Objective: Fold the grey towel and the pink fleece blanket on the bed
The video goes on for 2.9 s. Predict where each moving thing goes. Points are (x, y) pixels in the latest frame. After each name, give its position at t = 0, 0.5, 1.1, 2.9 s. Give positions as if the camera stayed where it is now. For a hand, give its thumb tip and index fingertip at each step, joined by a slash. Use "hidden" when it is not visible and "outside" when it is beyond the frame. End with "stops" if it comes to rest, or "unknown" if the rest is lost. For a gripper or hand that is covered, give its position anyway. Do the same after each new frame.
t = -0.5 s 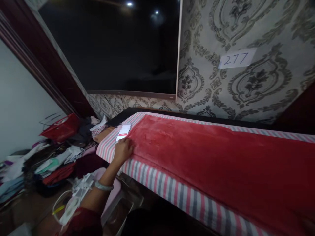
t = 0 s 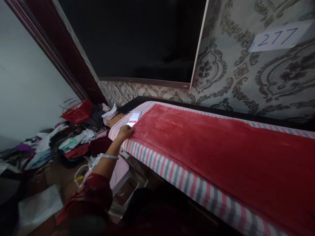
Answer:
pink fleece blanket: (246, 161) (277, 170) (256, 163) (250, 154)

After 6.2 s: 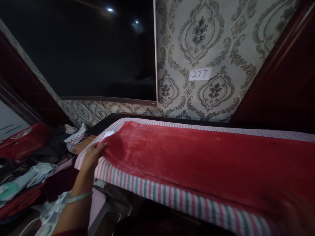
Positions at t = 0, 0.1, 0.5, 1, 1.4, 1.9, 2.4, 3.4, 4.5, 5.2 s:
pink fleece blanket: hidden (235, 168) (244, 168) (259, 163) (271, 159) (270, 158) (270, 160) (259, 158) (242, 148) (242, 164)

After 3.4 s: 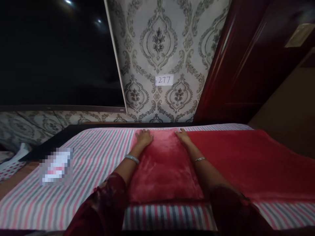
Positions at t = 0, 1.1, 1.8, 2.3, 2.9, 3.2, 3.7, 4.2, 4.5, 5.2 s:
pink fleece blanket: (214, 161) (201, 153) (203, 169) (203, 169) (203, 169) (203, 169) (211, 170) (207, 169) (193, 168) (182, 153)
left hand: (152, 135)/(149, 132) (151, 137)/(146, 132) (163, 151)/(158, 142) (147, 152)/(143, 143) (153, 171)/(153, 156) (139, 174)/(139, 160) (135, 180)/(131, 165) (133, 182)/(128, 168) (132, 201)/(129, 177) (126, 205)/(136, 184)
right hand: (174, 131)/(177, 127) (165, 139)/(168, 133) (166, 141)/(168, 136) (166, 139)/(167, 135) (167, 162)/(166, 150) (168, 160)/(166, 151) (183, 164)/(186, 152) (185, 163)/(185, 152) (160, 142)/(156, 138) (137, 135)/(141, 135)

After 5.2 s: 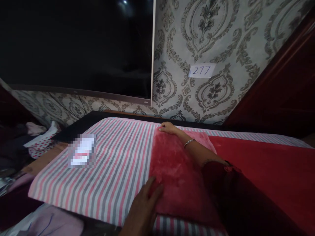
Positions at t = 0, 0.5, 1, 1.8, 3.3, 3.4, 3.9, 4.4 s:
pink fleece blanket: (251, 174) (249, 171) (245, 174) (210, 171) (224, 173) (223, 172) (224, 172) (230, 177)
left hand: (149, 205)/(162, 185) (149, 204)/(156, 187) (154, 200)/(161, 179) (114, 190)/(121, 174) (160, 132)/(156, 126) (160, 132)/(155, 126) (160, 132)/(155, 126) (156, 128)/(149, 124)
right hand: (159, 130)/(163, 131) (157, 129)/(161, 129) (161, 129)/(165, 128) (138, 125)/(140, 125) (178, 130)/(177, 127) (179, 132)/(178, 129) (176, 130)/(180, 121) (168, 139)/(175, 131)

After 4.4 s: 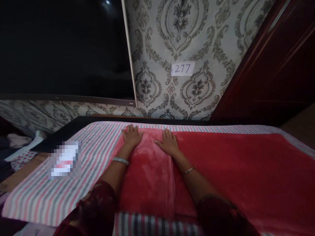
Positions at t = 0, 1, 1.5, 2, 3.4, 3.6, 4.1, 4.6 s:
pink fleece blanket: (207, 169) (207, 169) (207, 169) (207, 169) (207, 169) (207, 169) (191, 161) (190, 159)
left hand: (143, 130)/(137, 126) (132, 131)/(126, 125) (160, 167)/(158, 152) (115, 162)/(113, 154) (180, 134)/(172, 129) (178, 138)/(173, 131) (178, 135)/(173, 129) (179, 134)/(173, 129)
right hand: (155, 140)/(163, 131) (155, 140)/(163, 130) (156, 164)/(159, 148) (156, 163)/(160, 147) (199, 197)/(198, 178) (228, 193)/(220, 177) outside outside

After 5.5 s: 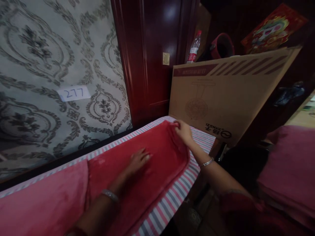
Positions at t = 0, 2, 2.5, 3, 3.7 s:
pink fleece blanket: (118, 187) (93, 208) (91, 210) (90, 219) (94, 205)
left hand: (148, 155)/(149, 151) (106, 154)/(97, 148) (113, 180)/(110, 175) (115, 192)/(116, 183) (110, 211)/(106, 190)
right hand: (177, 129)/(173, 125) (115, 231)/(102, 222) (114, 217)/(105, 211) (169, 187)/(171, 167) (174, 178)/(172, 164)

